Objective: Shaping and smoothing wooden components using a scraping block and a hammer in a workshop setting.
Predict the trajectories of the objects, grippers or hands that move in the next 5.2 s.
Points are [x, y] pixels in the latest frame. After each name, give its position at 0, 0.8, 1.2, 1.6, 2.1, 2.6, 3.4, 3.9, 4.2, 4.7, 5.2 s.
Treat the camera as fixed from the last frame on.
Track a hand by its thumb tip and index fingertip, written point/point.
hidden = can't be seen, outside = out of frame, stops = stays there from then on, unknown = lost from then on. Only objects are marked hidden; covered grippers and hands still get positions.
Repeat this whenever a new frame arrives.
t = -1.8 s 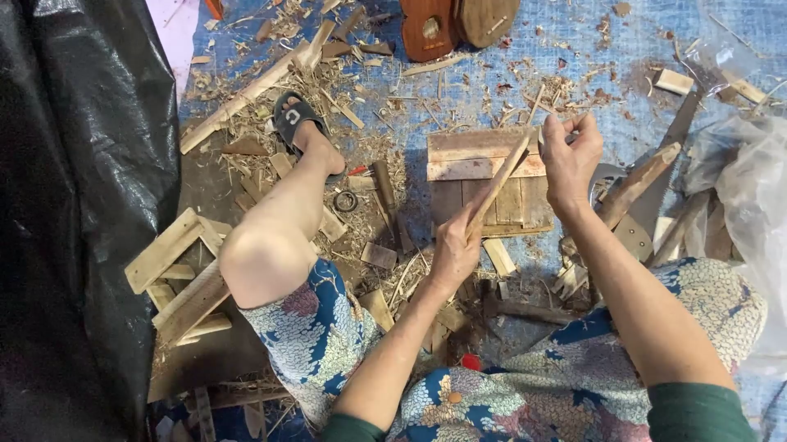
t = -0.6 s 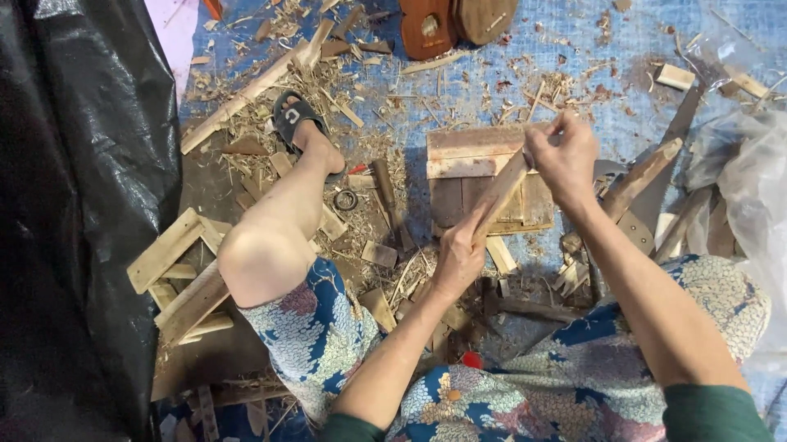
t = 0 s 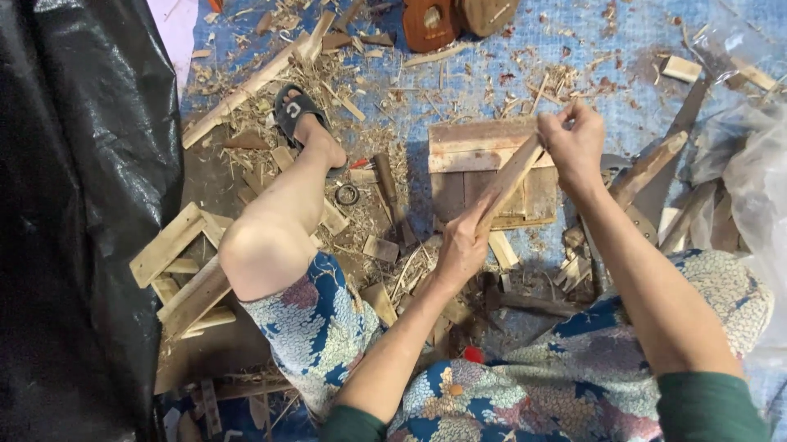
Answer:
round wooden board with nailed slats: [508, 183] [501, 183] [502, 181] [494, 185] [472, 177] [487, 172] [477, 161] [474, 160] [479, 166] [486, 178] [482, 183]
small dark piece of sandpaper: [542, 138] [530, 144] [535, 138] [526, 140] [568, 118] [590, 130] [582, 152] [543, 167] [553, 163] [485, 178] [492, 174]
left hand: [487, 220]/[499, 192] [486, 216]/[499, 183] [483, 216]/[497, 185] [483, 214]/[494, 189] [456, 205]/[451, 199] [439, 204]/[427, 185] [421, 189]/[418, 176] [453, 195]/[443, 174] [474, 209]/[472, 171] [482, 213]/[490, 169] [482, 216]/[491, 174]
right hand: [542, 115]/[551, 123] [526, 124]/[537, 129] [530, 114]/[542, 123] [523, 111]/[534, 123] [571, 104]/[581, 121] [584, 113]/[598, 132] [577, 120]/[559, 136] [536, 154]/[540, 160] [544, 146]/[546, 148] [492, 153]/[483, 143] [493, 150]/[487, 142]

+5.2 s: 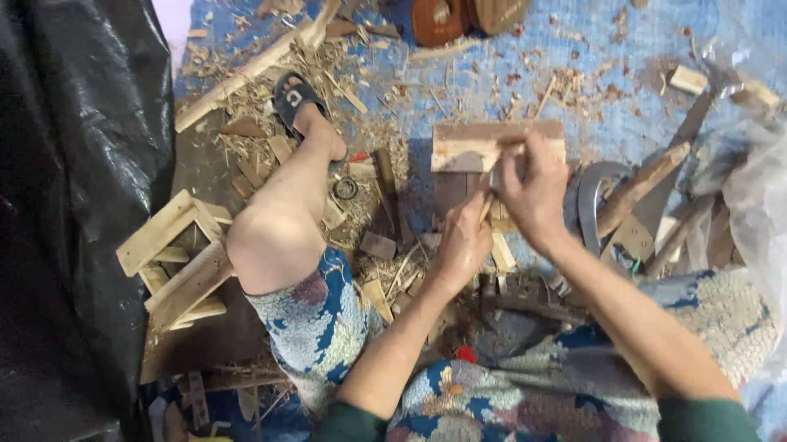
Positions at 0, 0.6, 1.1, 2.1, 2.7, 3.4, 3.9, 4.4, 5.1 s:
round wooden board with nailed slats: [488, 184] [498, 182] [500, 181] [500, 187] [503, 182] [494, 191] [498, 181] [497, 182] [527, 166]
small dark piece of sandpaper: [498, 176] [521, 154] [522, 153] [521, 164] [530, 157] hidden hidden [513, 159] [565, 171]
left hand: [487, 218]/[498, 175] [482, 222]/[498, 179] [487, 219]/[500, 177] [486, 222]/[504, 181] [483, 222]/[500, 179] [495, 220]/[508, 174] [485, 222]/[503, 176] [483, 220]/[499, 176] [419, 181]/[387, 180]
right hand: [500, 151]/[495, 142] [530, 138]/[525, 123] [529, 139]/[527, 123] [529, 149]/[524, 136] [539, 143]/[536, 130] [505, 166]/[501, 157] [516, 138]/[520, 123] [518, 136]/[518, 123] [603, 161]/[606, 115]

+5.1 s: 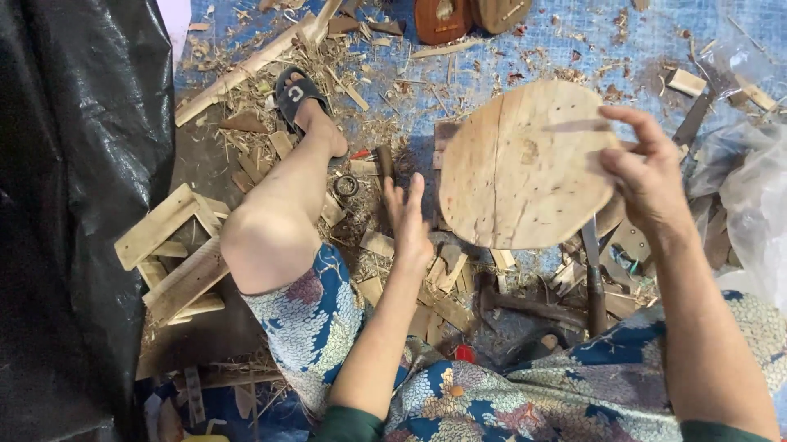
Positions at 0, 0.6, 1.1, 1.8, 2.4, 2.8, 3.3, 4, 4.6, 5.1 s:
round wooden board with nailed slats: [529, 165] [513, 147] [505, 146] [504, 187] [515, 185] [519, 180] stops
small dark piece of sandpaper: [566, 170] [615, 182] [601, 185] [579, 187] [581, 178] [576, 155] [543, 159] [534, 161] [549, 148] hidden
left hand: [420, 179]/[388, 177] [451, 203]/[449, 178] [451, 203]/[448, 175] [451, 209]/[439, 209] [482, 213]/[490, 194] [494, 209]/[497, 188] [507, 218]/[514, 180] [505, 215]/[511, 180] [508, 217]/[517, 185] [511, 219]/[523, 185]
right hand: [606, 160]/[609, 114] [604, 156]/[600, 125] [591, 155]/[584, 135] [570, 165]/[573, 172] [575, 149]/[577, 148] [581, 123]/[588, 129] [540, 122]/[550, 148] [535, 119]/[547, 145] [544, 124]/[561, 136] [542, 139]/[555, 142]

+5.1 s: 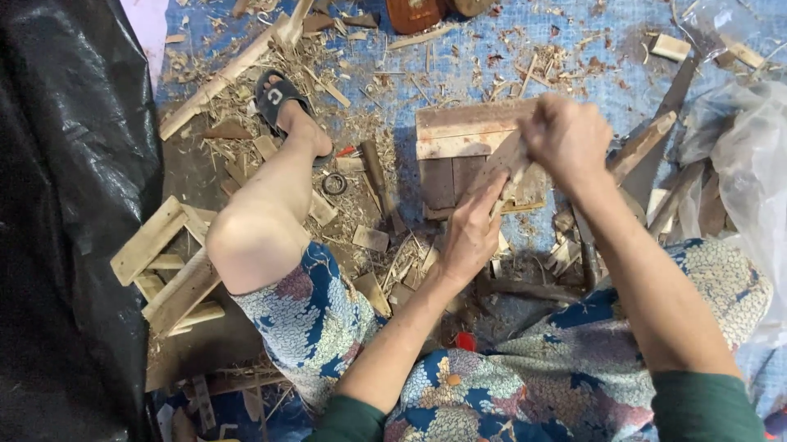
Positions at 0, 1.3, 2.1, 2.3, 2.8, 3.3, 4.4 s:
round wooden board with nailed slats: [504, 166] [507, 169] [511, 164] [494, 160] [485, 168] [478, 151] [511, 166]
small dark piece of sandpaper: hidden hidden [554, 129] [543, 121] [501, 138] hidden [554, 129]
left hand: [496, 205]/[505, 170] [498, 219]/[514, 181] [496, 210]/[504, 173] [483, 200]/[480, 163] [484, 195]/[478, 156] [470, 194]/[463, 150] [496, 208]/[502, 168]
right hand: [524, 122]/[537, 124] [531, 140]/[547, 137] [544, 111]/[563, 115] [536, 98]/[545, 103] [509, 96]/[515, 109] [535, 90]/[531, 105] [556, 120]/[553, 129]

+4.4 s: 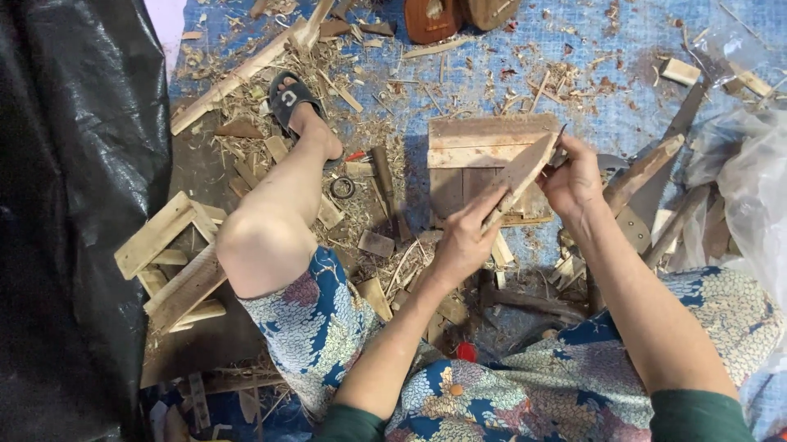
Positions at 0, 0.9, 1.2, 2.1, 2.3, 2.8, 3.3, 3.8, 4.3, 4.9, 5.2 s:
round wooden board with nailed slats: [516, 176] [502, 191] [498, 187] [498, 173] [498, 178] [496, 176] [493, 162] [514, 154] [512, 162] [493, 170] [491, 176]
small dark piece of sandpaper: [559, 140] [575, 146] [564, 144] [564, 132] [560, 131] [556, 132] [588, 125] [629, 119] [613, 121] [562, 139] [550, 143]
left hand: [501, 216]/[509, 177] [501, 225]/[529, 203] [493, 224]/[519, 192] [474, 209]/[471, 167] [474, 208]/[468, 167] [470, 203]/[467, 167] [500, 211]/[514, 207] [515, 222]/[521, 226] [509, 217]/[510, 221] [483, 201]/[492, 199] [480, 206]/[492, 187]
right hand: [562, 132]/[559, 140] [573, 141]/[575, 154] [566, 138]/[565, 143] [566, 112]/[568, 122] [567, 110]/[569, 120] [567, 114]/[561, 123] [592, 109]/[588, 112] [631, 104]/[630, 107] [614, 106]/[614, 109] [561, 116]/[562, 125] [557, 120]/[552, 131]

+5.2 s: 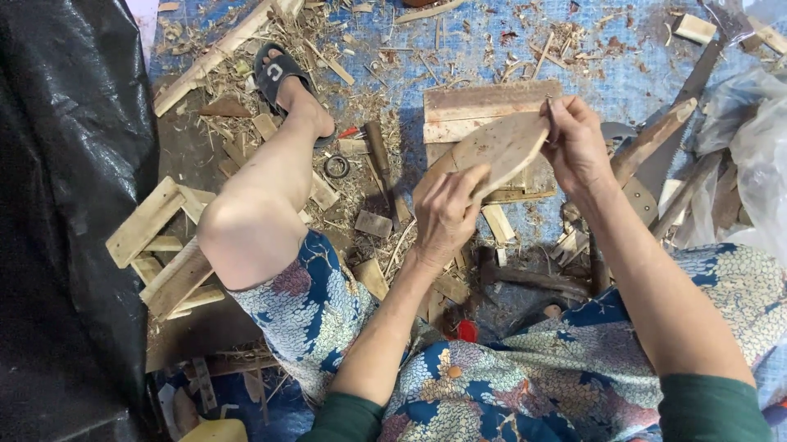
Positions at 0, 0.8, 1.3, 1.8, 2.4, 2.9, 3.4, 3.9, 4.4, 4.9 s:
round wooden board with nailed slats: [487, 160] [488, 145] [484, 150] [486, 146] [484, 155] [483, 158] [456, 174] [461, 168] stops
small dark piece of sandpaper: [548, 122] [510, 137] [495, 149] [478, 171] [498, 139] [494, 143] [498, 110] [508, 100] [521, 100] [512, 104]
left hand: [476, 191]/[487, 171] [471, 190]/[475, 155] [472, 195]/[476, 165] [476, 197]/[478, 178] [475, 196]/[476, 166] [473, 194]/[479, 161] [526, 196]/[541, 179] [565, 221]/[571, 203] [588, 251]/[596, 233] [573, 223]/[574, 199]
right hand: [556, 96]/[551, 109] [514, 113]/[524, 125] [505, 120]/[511, 129] [483, 151]/[490, 155] [499, 112]/[512, 123] [498, 111]/[509, 123] [511, 86]/[505, 119] [521, 82]/[507, 115] [534, 80]/[521, 109] [529, 84]/[513, 114]

